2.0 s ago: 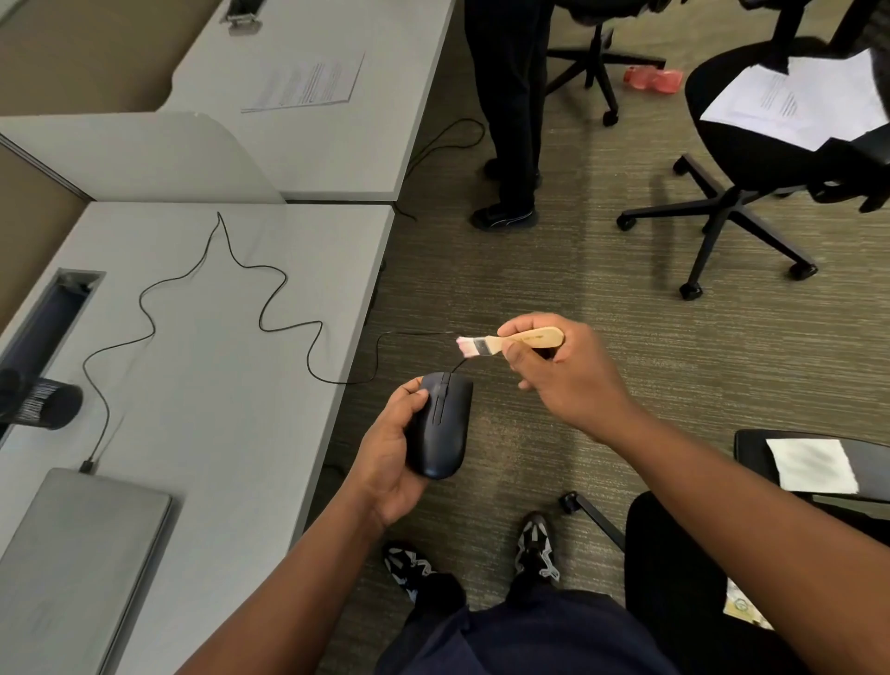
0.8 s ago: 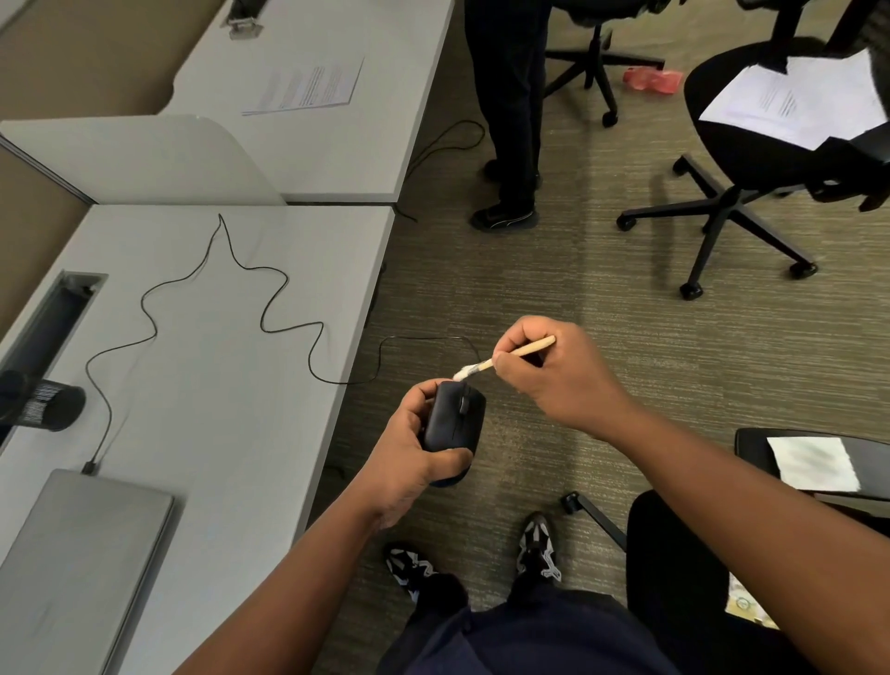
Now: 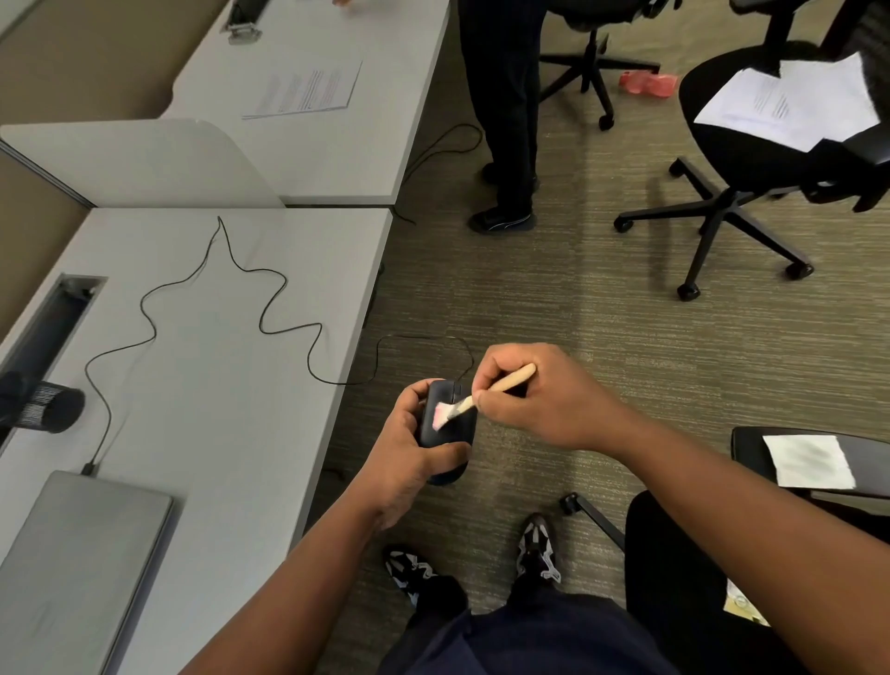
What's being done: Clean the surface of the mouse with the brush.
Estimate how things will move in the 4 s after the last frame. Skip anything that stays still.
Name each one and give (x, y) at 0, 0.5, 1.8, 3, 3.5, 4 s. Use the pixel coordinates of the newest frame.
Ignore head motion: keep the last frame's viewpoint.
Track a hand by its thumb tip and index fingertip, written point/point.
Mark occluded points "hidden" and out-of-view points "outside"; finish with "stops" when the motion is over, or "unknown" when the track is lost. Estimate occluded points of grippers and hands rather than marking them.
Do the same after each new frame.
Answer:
small wooden-handled brush: (485, 395) (488, 402) (489, 382) (486, 381) (488, 376) (498, 391)
left hand: (467, 464)/(452, 392) (466, 455)/(448, 378) (430, 406)/(450, 375) (447, 396)/(449, 366) (448, 405)/(447, 368) (446, 413)/(444, 372)

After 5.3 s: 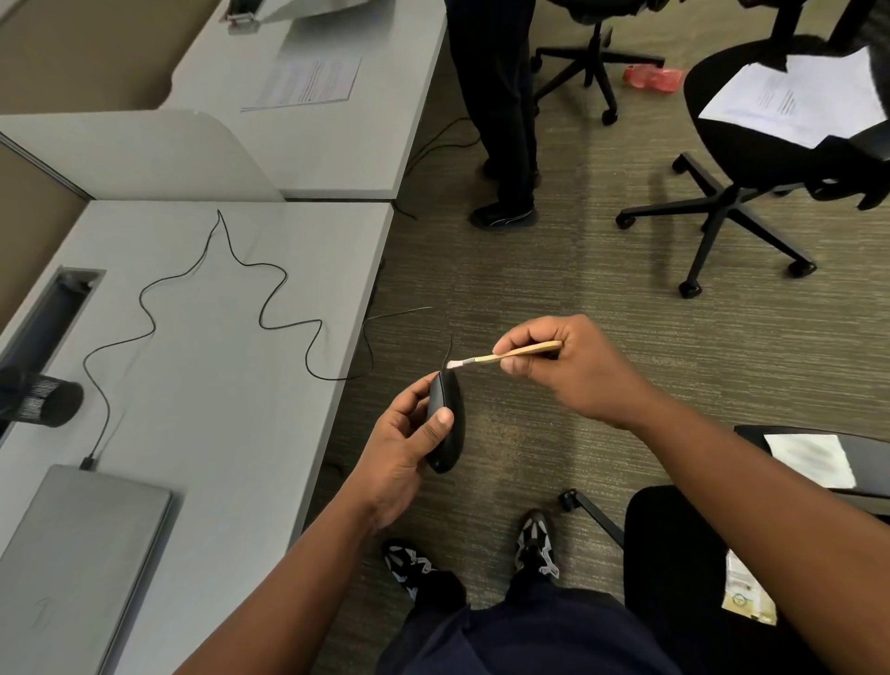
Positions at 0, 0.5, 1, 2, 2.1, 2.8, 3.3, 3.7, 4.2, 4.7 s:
black wired computer mouse: (445, 420) (444, 425) (439, 433) (416, 417) (413, 410) (406, 405) (405, 406) (420, 414) (419, 409) (415, 397)
small wooden-handled brush: (505, 355) (499, 359) (514, 368) (495, 369) (486, 383) (473, 392) (484, 384) (487, 382) (488, 370) (490, 353)
left hand: (452, 418)/(446, 381) (451, 425)/(449, 384) (441, 434)/(451, 399) (410, 397)/(430, 391) (407, 392)/(422, 389) (397, 390)/(408, 390) (402, 390)/(414, 391) (413, 395)/(426, 391) (412, 391)/(430, 389) (406, 380)/(422, 378)
right hand: (500, 365)/(494, 357) (501, 370)/(493, 363) (516, 376)/(508, 371) (491, 379)/(488, 378) (484, 392)/(480, 391) (475, 402)/(469, 400) (485, 390)/(480, 389) (488, 391)/(480, 389) (487, 378)/(482, 378) (490, 359)/(479, 347)

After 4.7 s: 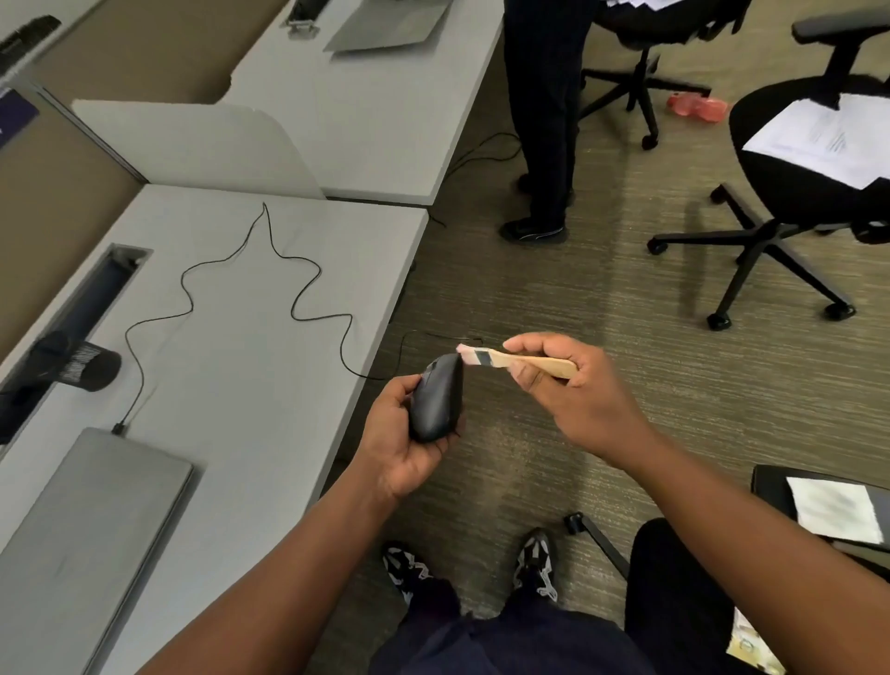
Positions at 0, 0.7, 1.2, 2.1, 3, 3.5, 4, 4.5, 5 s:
small wooden-handled brush: (516, 362) (511, 384) (498, 402) (519, 377) (523, 389) (525, 384) (520, 395) (510, 374) (482, 393)
left hand: (430, 380)/(444, 381) (427, 380)/(422, 374) (425, 373)/(429, 377) (421, 369)/(449, 373) (429, 377)/(464, 381) (423, 359)/(409, 364) (422, 360)/(398, 352) (478, 434)/(431, 349) (476, 436)/(444, 346)
right hand: (515, 368)/(505, 355) (511, 381)/(500, 374) (499, 408)/(484, 400) (520, 378)/(506, 371) (518, 388)/(506, 381) (527, 382)/(512, 374) (520, 396)/(507, 394) (508, 378)/(495, 370) (482, 400)/(464, 393)

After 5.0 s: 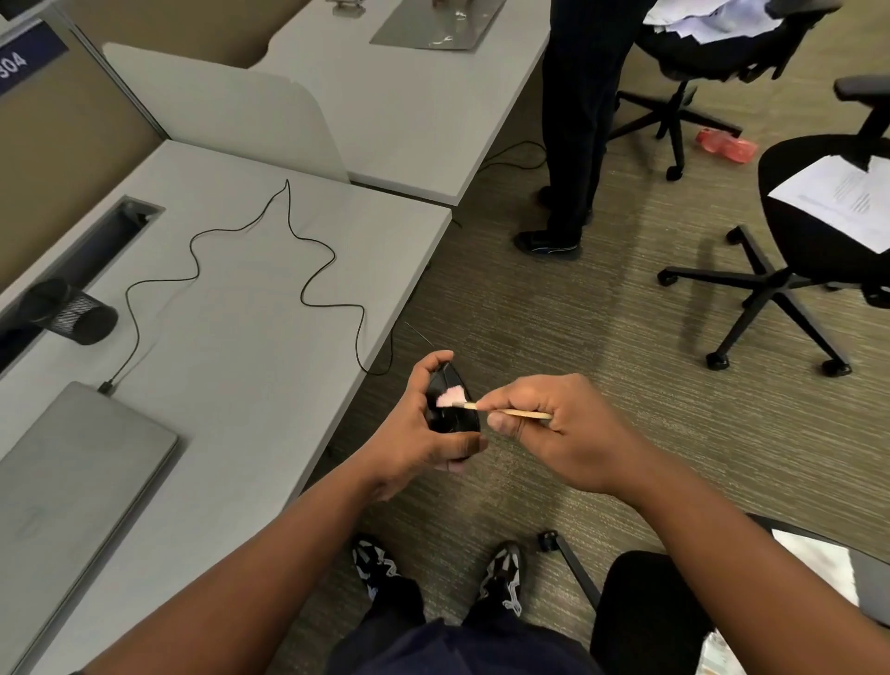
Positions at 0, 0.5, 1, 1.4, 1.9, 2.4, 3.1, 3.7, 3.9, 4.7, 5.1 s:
black wired computer mouse: (452, 406) (458, 414) (450, 399) (449, 399) (433, 405) (429, 410) (437, 407) (441, 411) (451, 423) (437, 410) (428, 398)
small wooden-handled brush: (494, 409) (515, 381) (508, 432) (503, 442) (510, 435) (522, 410) (495, 437) (509, 397) (513, 384) (516, 396) (501, 392)
left hand: (479, 450)/(457, 354) (475, 477)/(459, 359) (463, 459)/(446, 353) (473, 406)/(444, 356) (449, 388)/(454, 374) (437, 390)/(458, 379) (432, 387)/(451, 375) (439, 387)/(463, 388) (446, 397)/(470, 387) (444, 374)/(466, 383) (431, 366)/(454, 381)
right hand: (493, 417)/(476, 407) (511, 394)/(494, 388) (500, 431)/(484, 428) (499, 446)/(483, 445) (506, 437)/(490, 436) (519, 410)/(508, 409) (492, 431)/(473, 425) (508, 400)/(490, 396) (512, 393)/(495, 386) (511, 402)/(495, 395) (497, 401)/(482, 386)

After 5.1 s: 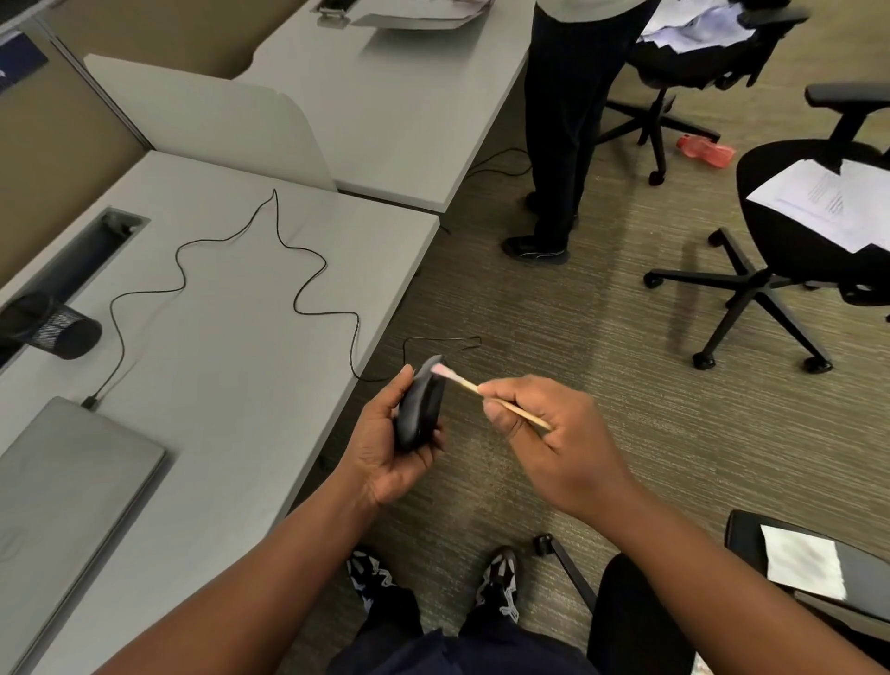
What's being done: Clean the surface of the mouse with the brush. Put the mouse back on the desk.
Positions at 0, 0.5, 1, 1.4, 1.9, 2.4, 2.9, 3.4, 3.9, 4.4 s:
black wired computer mouse: (420, 405) (417, 396) (417, 402) (426, 406) (410, 391) (417, 389) (351, 314) (248, 210) (246, 191) (300, 262)
small wooden-handled brush: (491, 397) (465, 441) (482, 391) (490, 381) (464, 438) (453, 354) (363, 272) (246, 166) (242, 148) (298, 223)
left hand: (421, 372)/(445, 387) (413, 363)/(441, 379) (436, 375)/(453, 374) (426, 381)/(460, 386) (400, 358)/(437, 367) (412, 363)/(409, 363) (321, 279)/(329, 293) (257, 277)/(267, 268) (304, 318)/(298, 294) (244, 279)/(224, 260)
right hand: (488, 406)/(473, 391) (465, 443)/(446, 439) (479, 403)/(464, 395) (488, 389)/(472, 380) (463, 437)/(448, 441) (433, 395)/(425, 355) (326, 356)/(343, 279) (225, 237)/(239, 176) (229, 210)/(237, 163) (290, 277)/(290, 237)

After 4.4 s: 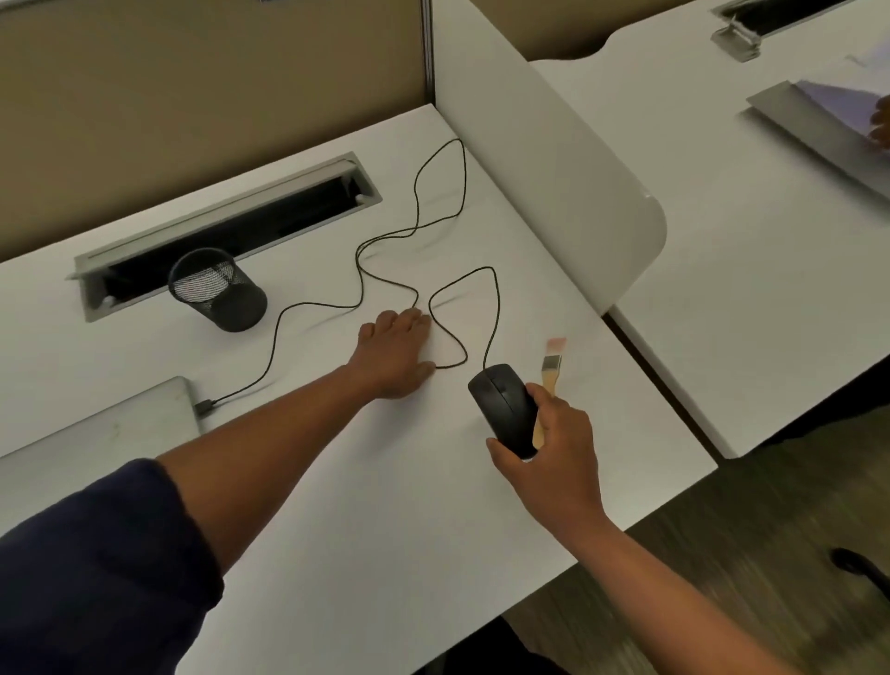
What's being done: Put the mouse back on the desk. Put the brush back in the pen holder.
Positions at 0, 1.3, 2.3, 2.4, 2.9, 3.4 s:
black wired computer mouse: (506, 409) (469, 435) stops
small wooden-handled brush: (547, 392) (505, 406) (211, 282) (208, 279) (207, 286) (172, 294)
left hand: (430, 361)/(423, 314) (439, 431)/(431, 392) (209, 465)/(197, 421) (206, 465)/(195, 420) (202, 468)/(197, 421) (143, 429)/(120, 371)
right hand: (486, 445)/(521, 389) (475, 436)/(487, 406) (213, 282)/(208, 273) (204, 276)/(201, 265) (218, 288)/(218, 278) (207, 296)/(175, 247)

